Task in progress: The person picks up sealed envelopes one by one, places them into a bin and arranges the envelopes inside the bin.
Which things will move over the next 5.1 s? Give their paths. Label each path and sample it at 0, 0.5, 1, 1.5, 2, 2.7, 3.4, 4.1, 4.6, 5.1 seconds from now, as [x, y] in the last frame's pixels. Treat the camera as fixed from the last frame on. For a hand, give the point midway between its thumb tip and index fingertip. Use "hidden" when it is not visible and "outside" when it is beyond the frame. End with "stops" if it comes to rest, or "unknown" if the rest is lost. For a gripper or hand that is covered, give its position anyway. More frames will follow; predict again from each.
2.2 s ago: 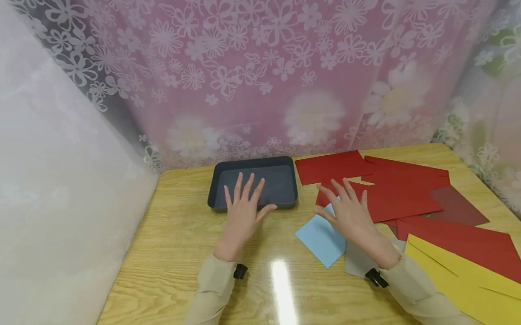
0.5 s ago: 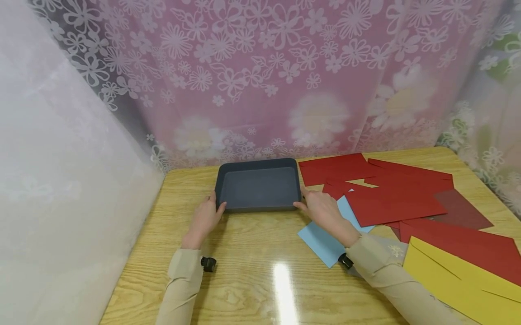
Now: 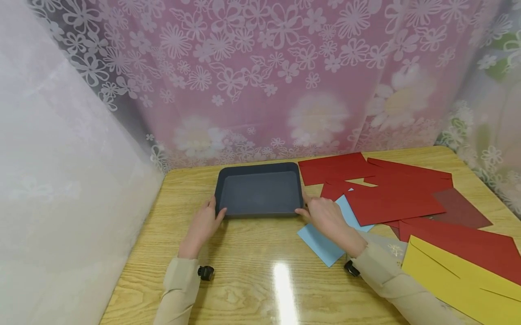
dark gray rectangular bin: [260, 190] [261, 195] [262, 201] [264, 206] [266, 209] stops
left hand: [226, 202] [227, 209] [228, 214] [228, 220] [229, 223] [240, 219] [245, 230] [243, 230] stops
right hand: [304, 202] [308, 209] [309, 215] [312, 221] [315, 224] [317, 224] [316, 223] [342, 205] [388, 185] [389, 195]

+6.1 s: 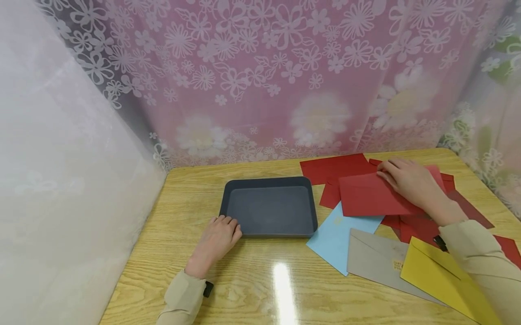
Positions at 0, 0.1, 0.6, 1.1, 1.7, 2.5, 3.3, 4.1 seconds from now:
red envelope: [392, 193] [391, 191] [371, 174] [307, 176] [279, 194] [270, 216] stops
right hand: [383, 175] [382, 172] [367, 155] [323, 158] [292, 179] [284, 204] [322, 187] [412, 199]

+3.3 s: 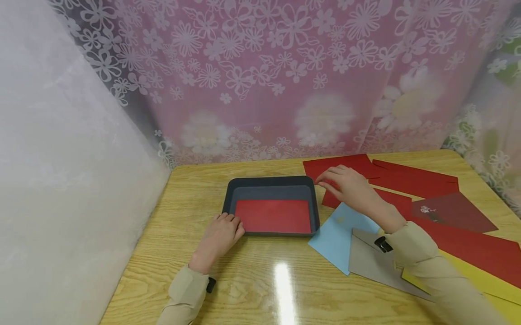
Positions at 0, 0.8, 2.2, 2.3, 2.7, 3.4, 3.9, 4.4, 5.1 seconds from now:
yellow envelope: [478, 275] [478, 275] [470, 285] [470, 285] [458, 268] [430, 240] [403, 227] [363, 208] [309, 192]
right hand: [325, 186] [416, 200] unknown

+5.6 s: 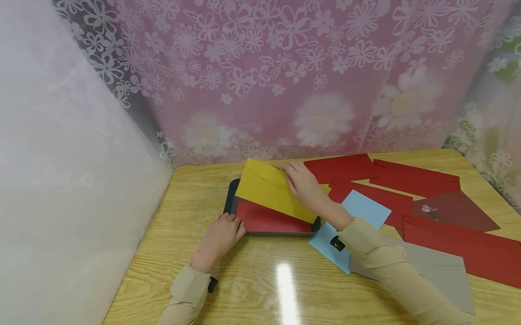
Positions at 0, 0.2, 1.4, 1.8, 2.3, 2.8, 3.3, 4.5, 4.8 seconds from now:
yellow envelope: [280, 192] [279, 204] [271, 217] stops
gray envelope with gold emblem: [416, 265] [416, 265] [416, 265] [416, 265] [416, 265] [416, 265] [405, 266] [399, 258] [395, 252]
right hand: [284, 172] [281, 183] [297, 196] [338, 198] [385, 217] [405, 249] [409, 252] [395, 233] [387, 224]

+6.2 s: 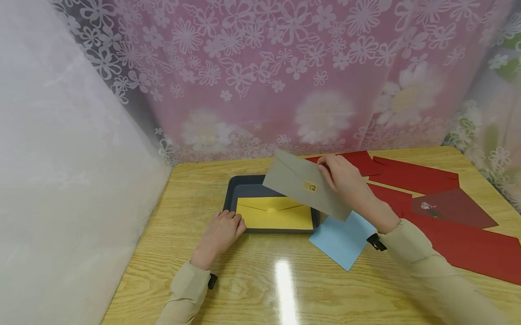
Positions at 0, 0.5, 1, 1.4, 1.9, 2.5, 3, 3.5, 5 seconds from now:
gray envelope with gold emblem: [312, 187] [286, 191] [279, 201] [273, 211] stops
light blue envelope: [348, 228] [348, 228] [348, 228] [348, 228] [348, 228] [348, 228] [349, 229] [352, 233] [369, 237]
right hand: [324, 168] [301, 174] [290, 186] [291, 196] [307, 184] [342, 200] [350, 213] [351, 218] [357, 218]

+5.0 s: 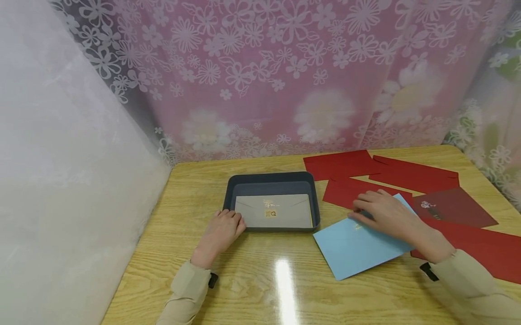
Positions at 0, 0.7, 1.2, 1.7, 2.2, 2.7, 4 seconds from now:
light blue envelope: [369, 236] [355, 216] [314, 194] [276, 186] [274, 206] [274, 211] [274, 211]
right hand: [357, 217] [348, 195] [321, 176] [296, 174] [290, 191] [297, 191] [410, 188]

